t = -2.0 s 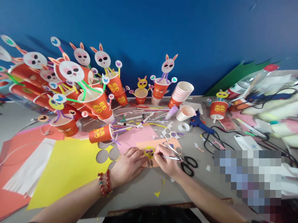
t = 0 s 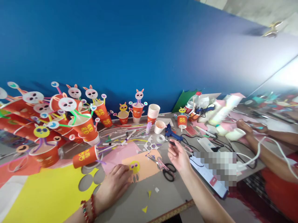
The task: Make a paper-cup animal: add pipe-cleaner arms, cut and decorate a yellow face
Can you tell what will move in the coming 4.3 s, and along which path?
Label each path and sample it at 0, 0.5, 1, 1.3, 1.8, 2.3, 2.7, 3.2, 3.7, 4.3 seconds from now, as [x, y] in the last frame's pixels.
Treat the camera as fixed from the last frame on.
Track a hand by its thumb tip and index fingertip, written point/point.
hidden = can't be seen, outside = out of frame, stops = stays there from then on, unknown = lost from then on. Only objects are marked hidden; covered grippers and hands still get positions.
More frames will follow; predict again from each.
black-tipped pen: [174, 145] [170, 150] [165, 154] [165, 154] [165, 154] [164, 152] [149, 156] [149, 151] [147, 149] [147, 149]
left hand: [129, 182]/[134, 174] [128, 181]/[133, 177] [128, 180]/[133, 175] [127, 180]/[133, 177] [127, 181]/[130, 180] [128, 194]/[124, 201] [131, 202]/[125, 207] [132, 199]/[126, 203] [132, 200]/[129, 206] [131, 207]/[127, 211]
right hand: [175, 140]/[169, 141] [173, 153]/[163, 150] [165, 166]/[161, 167] [165, 162]/[161, 165] [160, 143]/[157, 142] [165, 153]/[166, 156] [150, 157]/[150, 159] [150, 151]/[149, 153] [153, 149]/[154, 151] [148, 160]/[148, 163]

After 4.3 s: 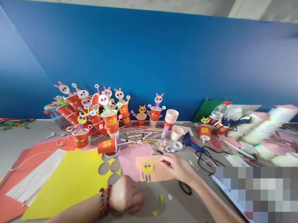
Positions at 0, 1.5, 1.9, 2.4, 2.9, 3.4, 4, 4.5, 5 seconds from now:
white marker with purple tip: hidden [146, 158] [159, 173] [165, 184] [162, 160] [159, 161] [158, 160] [159, 169] [158, 173]
left hand: [142, 200]/[138, 204] [140, 174]/[136, 179] [143, 180]/[140, 183] [143, 194]/[132, 208] [145, 186]/[149, 180] [145, 182]/[147, 178] [144, 182]/[147, 179] [145, 180]/[147, 173] [145, 182]/[146, 180]
right hand: [162, 160]/[162, 164] [147, 169]/[137, 165] [144, 170]/[147, 176] [157, 181]/[161, 195] [152, 164]/[153, 165] [152, 164]/[154, 168] [152, 163]/[154, 167] [151, 175]/[153, 178] [149, 186]/[144, 177]

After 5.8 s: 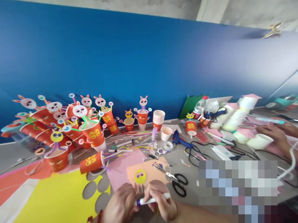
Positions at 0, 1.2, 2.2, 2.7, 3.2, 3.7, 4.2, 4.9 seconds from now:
white marker with purple tip: [153, 199] [126, 149] stops
small white paper cup: [166, 133] [166, 133] [166, 133] [166, 133] [172, 125] [164, 134] stops
red paper cup with purple arms and no face: [92, 163] [92, 163] [92, 163] [92, 163] [92, 163] [92, 163] [92, 163] [77, 155]
left hand: [139, 212]/[139, 206] [138, 206]/[143, 203] [140, 205]/[146, 199] [146, 211]/[150, 203] [143, 210]/[147, 203] [143, 213]/[148, 205] [139, 211]/[144, 204] [85, 164]/[80, 144]
right hand: [151, 190]/[145, 207] [139, 149]/[134, 151] [176, 175]/[169, 173] [173, 161]/[168, 156] [169, 126]/[174, 114] [163, 138]/[164, 124] [158, 158]/[154, 155] [161, 169]/[156, 167]

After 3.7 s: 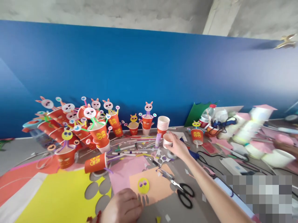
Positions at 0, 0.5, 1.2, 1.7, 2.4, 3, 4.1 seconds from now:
red paper cup with purple arms and no face: [96, 164] [96, 164] [84, 154] [101, 163] stops
left hand: [142, 220]/[148, 213] [138, 217]/[144, 211] [89, 163]/[87, 143] [104, 169]/[103, 152] [105, 170]/[104, 152] [152, 221]/[161, 192] outside/[162, 207]
right hand: [166, 144]/[168, 130] [161, 165]/[157, 161] [163, 177]/[158, 174] [166, 178]/[161, 174] [169, 175]/[163, 173] stops

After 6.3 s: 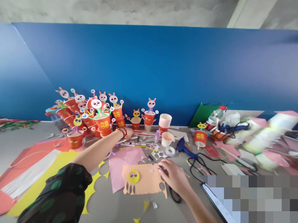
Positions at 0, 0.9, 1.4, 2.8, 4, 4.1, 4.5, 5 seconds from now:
white marker with red end: hidden hidden hidden hidden hidden [186, 120] [153, 186] [141, 179]
red marker cap: hidden hidden hidden hidden hidden [180, 116] [135, 182] [124, 183]
right hand: [163, 169]/[159, 168] [162, 170]/[158, 168] [162, 169]/[158, 168] [162, 170]/[159, 169] [175, 124]/[176, 121] [187, 124]/[188, 123] [158, 188]/[152, 187] [128, 175]/[133, 186]

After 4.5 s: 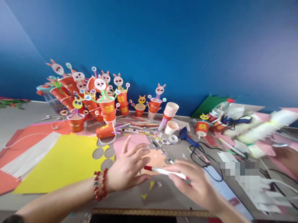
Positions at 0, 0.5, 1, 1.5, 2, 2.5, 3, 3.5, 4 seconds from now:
white marker with red end: [167, 172] [153, 165] [185, 157] [152, 156] [151, 159] stops
red marker cap: [148, 168] [136, 168] [127, 177] [132, 182] stops
left hand: [149, 173]/[150, 163] [140, 173]/[136, 174] [129, 180]/[126, 185] [134, 179]/[133, 177] stops
right hand: [173, 174]/[166, 173] [141, 162]/[144, 171] [169, 150]/[175, 160] [144, 155]/[144, 159] [142, 157]/[143, 161] stops

